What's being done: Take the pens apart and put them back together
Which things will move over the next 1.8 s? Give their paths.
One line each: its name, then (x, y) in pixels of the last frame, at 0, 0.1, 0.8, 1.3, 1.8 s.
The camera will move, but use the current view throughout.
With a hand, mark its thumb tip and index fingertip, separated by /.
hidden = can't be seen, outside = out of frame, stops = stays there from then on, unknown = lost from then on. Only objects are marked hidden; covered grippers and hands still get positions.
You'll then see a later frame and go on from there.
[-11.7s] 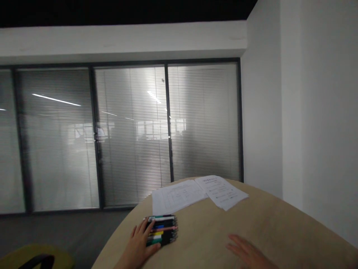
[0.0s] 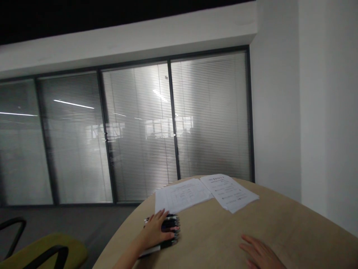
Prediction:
bunch of assorted colored pens: (165, 228) (160, 228) (155, 231) (151, 231) (152, 231)
black and white click pen: (157, 248) (156, 248) (148, 250) (141, 249) (135, 254)
left hand: (172, 236)/(169, 212) (177, 235)/(173, 215) (185, 242)/(188, 226) (180, 244)/(183, 225) (176, 236)/(171, 217)

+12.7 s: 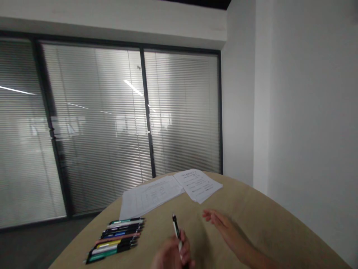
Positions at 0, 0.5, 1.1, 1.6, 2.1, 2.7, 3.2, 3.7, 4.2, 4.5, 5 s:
black and white click pen: (179, 241) (150, 231) (150, 233) (152, 237) (153, 240) (171, 248) (196, 251) (220, 212) (232, 210) stops
left hand: (176, 232)/(180, 240) (141, 199)/(141, 227) (140, 200)/(141, 228) (142, 200)/(143, 231) (146, 201)/(145, 233) (169, 223)/(181, 232) unknown
right hand: (213, 216)/(205, 216) (224, 213)/(222, 210) (223, 218)/(222, 213) (223, 218)/(222, 214) (223, 218)/(221, 214) (219, 221)/(215, 215) (202, 228)/(181, 238) (218, 190)/(215, 194) (230, 181)/(236, 194) (232, 177)/(236, 194) (230, 177)/(235, 195)

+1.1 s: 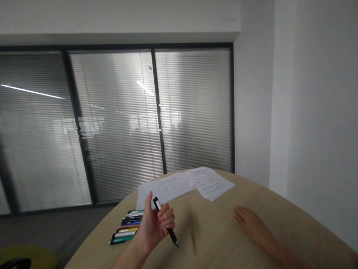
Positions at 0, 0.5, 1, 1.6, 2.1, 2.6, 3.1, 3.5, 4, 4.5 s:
black and white click pen: (165, 222) (166, 225) (167, 228) (185, 237) (209, 242) (233, 209) (246, 208) stops
left hand: (155, 192)/(157, 217) (157, 192)/(159, 220) (160, 193)/(160, 221) (183, 214)/(194, 223) unknown
right hand: (235, 216)/(234, 211) (235, 216)/(234, 212) (235, 216)/(233, 212) (231, 218)/(227, 213) (215, 222)/(194, 229) (231, 186)/(228, 191) (244, 178)/(250, 192) (246, 175)/(250, 192) (244, 175)/(249, 193) (243, 177)/(249, 195)

